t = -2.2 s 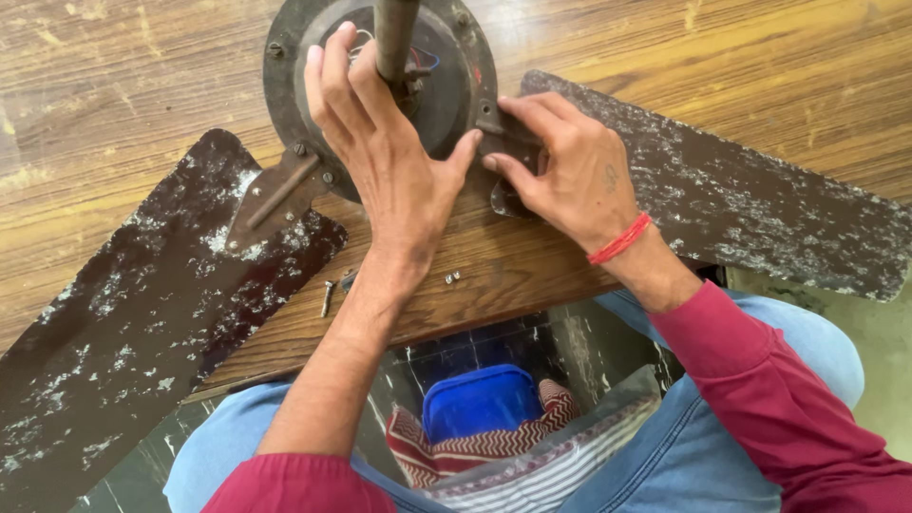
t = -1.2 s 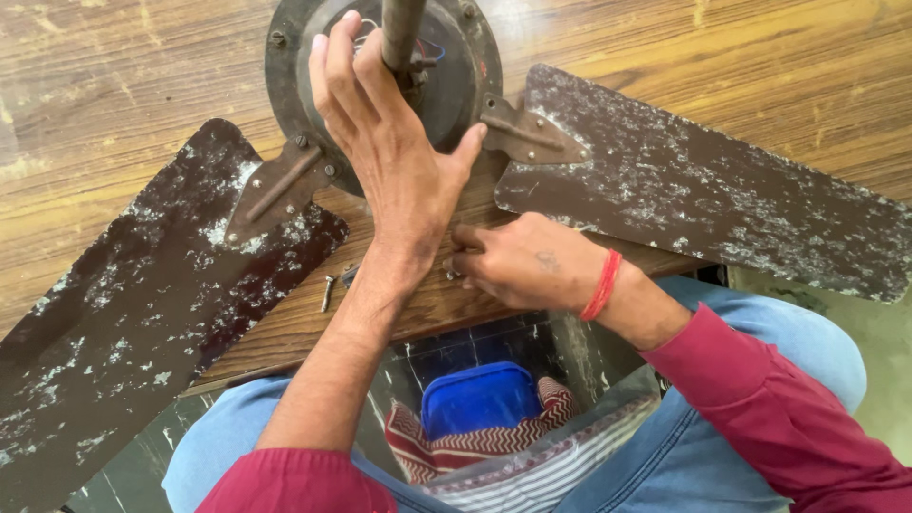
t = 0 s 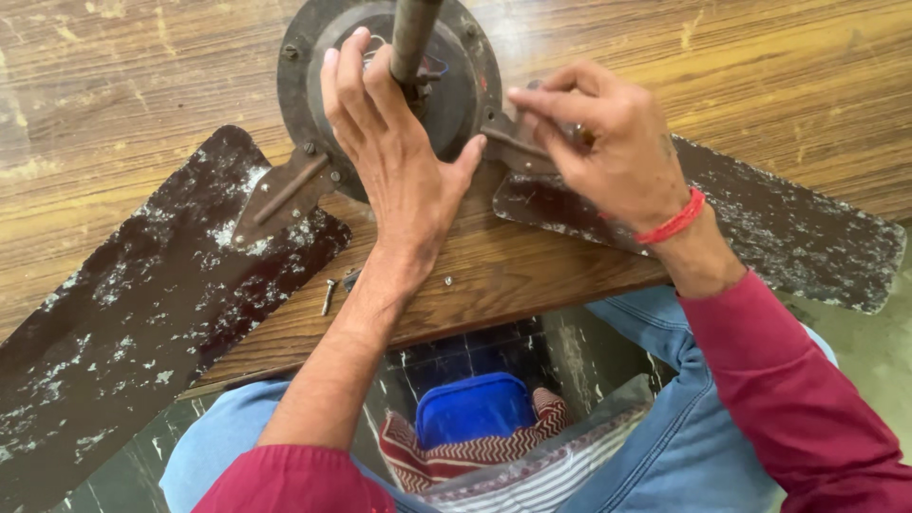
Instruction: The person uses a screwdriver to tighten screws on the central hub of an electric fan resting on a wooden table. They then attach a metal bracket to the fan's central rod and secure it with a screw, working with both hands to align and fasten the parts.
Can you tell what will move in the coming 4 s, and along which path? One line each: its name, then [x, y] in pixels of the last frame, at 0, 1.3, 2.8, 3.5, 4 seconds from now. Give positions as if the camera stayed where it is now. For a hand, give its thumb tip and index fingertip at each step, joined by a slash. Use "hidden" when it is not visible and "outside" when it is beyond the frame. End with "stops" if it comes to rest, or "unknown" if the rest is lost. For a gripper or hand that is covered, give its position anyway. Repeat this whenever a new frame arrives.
yellow-handled screwdriver: [581, 135] hidden [586, 78] [520, 93] [518, 93]
right hand: [539, 120]/[516, 98] [496, 123]/[496, 111] [600, 33]/[570, 22] [529, 73]/[535, 83] [534, 85]/[537, 100]

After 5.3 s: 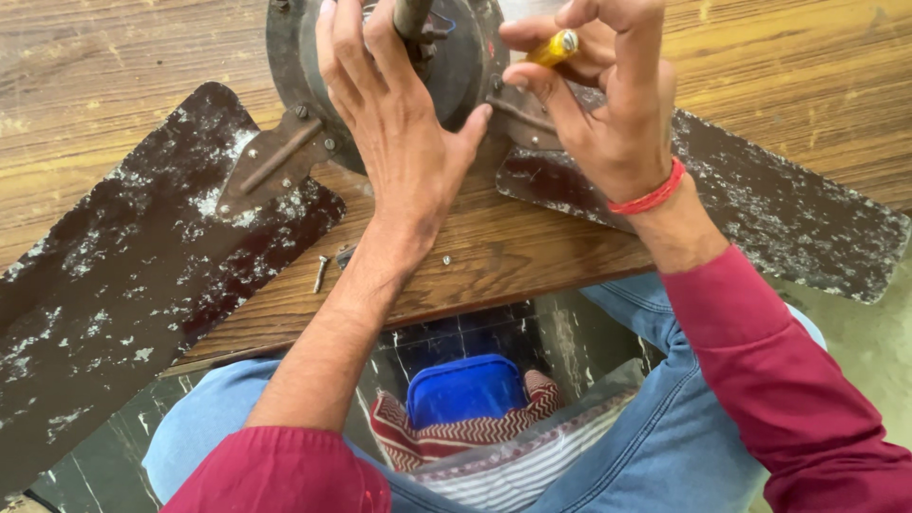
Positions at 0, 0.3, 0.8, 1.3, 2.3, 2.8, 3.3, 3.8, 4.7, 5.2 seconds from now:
yellow-handled screwdriver: [549, 53] [546, 50] [547, 55] [544, 55] [529, 70] [520, 60] stops
left hand: [489, 100]/[389, 15] [486, 103]/[393, 15] [483, 103]/[389, 13] [484, 102]/[387, 13] [479, 107]/[384, 6] [475, 107]/outside [475, 109]/[378, 4] [476, 106]/[379, 1] stops
right hand: [519, 60]/[569, 16] [529, 57]/[566, 28] [527, 60]/[563, 34] [521, 62]/[559, 35] [535, 71]/[565, 43] [538, 64]/[548, 52] [546, 67]/[548, 52] [537, 66]/[543, 53] [525, 65]/[548, 55] [524, 57]/[544, 48]

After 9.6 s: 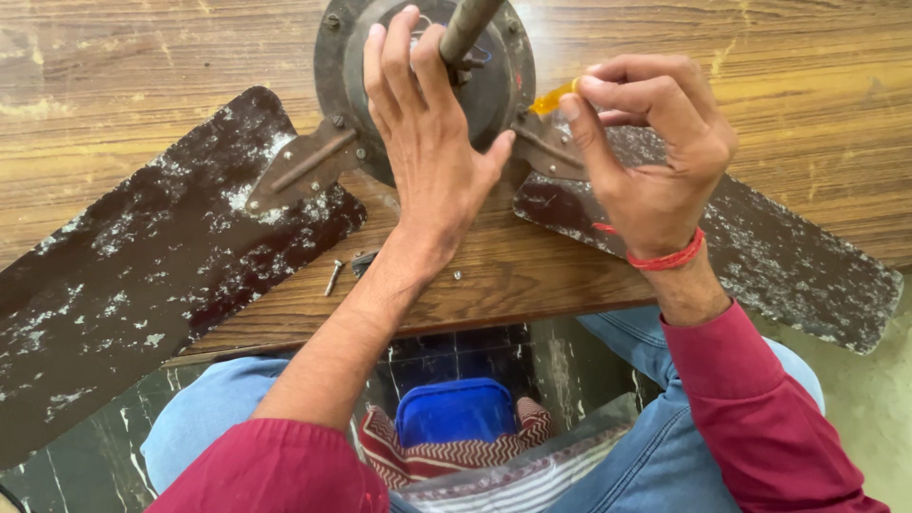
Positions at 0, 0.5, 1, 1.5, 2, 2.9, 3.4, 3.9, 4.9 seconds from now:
right hand: [568, 93]/[585, 88] [570, 94]/[586, 88] [576, 88]/[588, 84] [575, 93]/[587, 89] [573, 90]/[588, 85] [583, 100]/[588, 97] stops

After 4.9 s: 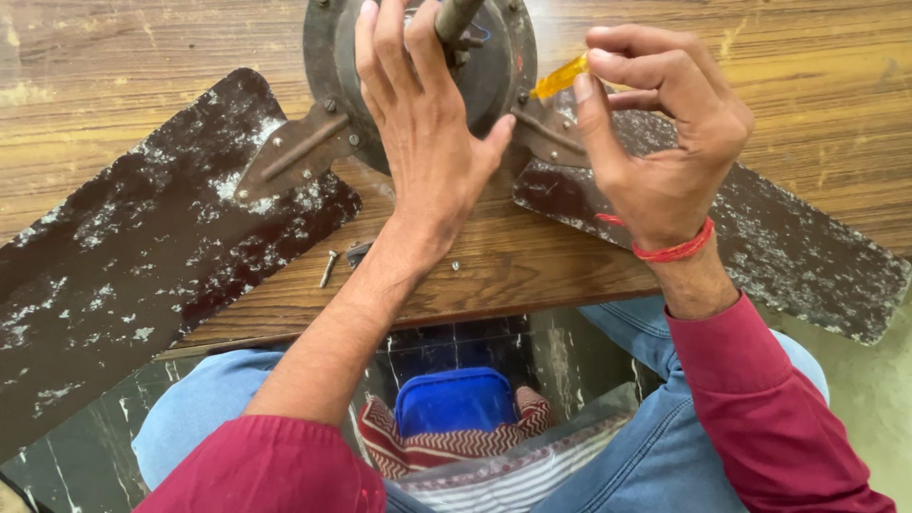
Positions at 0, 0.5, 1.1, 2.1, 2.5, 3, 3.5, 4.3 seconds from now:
yellow-handled screwdriver: [560, 77] [562, 75] [564, 65] [628, 76] [633, 74] [625, 70] stops
short metal screw: [523, 98] [523, 97] [540, 81] [613, 95] [620, 90] [610, 86] stops
left hand: [513, 107]/[431, 15] [510, 108]/[432, 13] [504, 115]/outside [541, 127]/outside [543, 120]/outside [544, 116]/outside [544, 116]/outside [538, 115]/outside
right hand: [588, 79]/[594, 72] [589, 76]/[594, 74] [592, 67]/[601, 61] [635, 84]/[649, 65] [639, 81]/[661, 65] [636, 76]/[647, 58] [635, 71]/[647, 37] [629, 72]/[642, 45]

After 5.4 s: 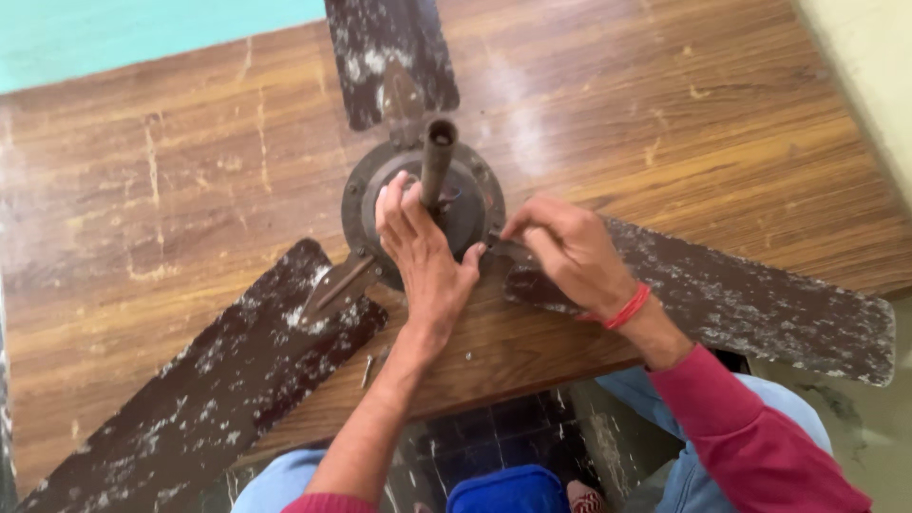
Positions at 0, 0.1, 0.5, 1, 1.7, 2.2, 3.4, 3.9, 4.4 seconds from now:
yellow-handled screwdriver: hidden hidden hidden hidden [523, 243] [513, 248] [514, 248] [530, 204] [502, 228]
short metal screw: [467, 355] [467, 355] hidden hidden [490, 234] [483, 244] stops
right hand: [531, 227]/[510, 233] [508, 292]/[498, 288] [480, 371]/[474, 351] [472, 359]/[470, 348] [498, 243]/[498, 231] [492, 247]/[490, 240] [490, 247]/[490, 238] [527, 209]/[498, 190] [512, 211]/[508, 213]

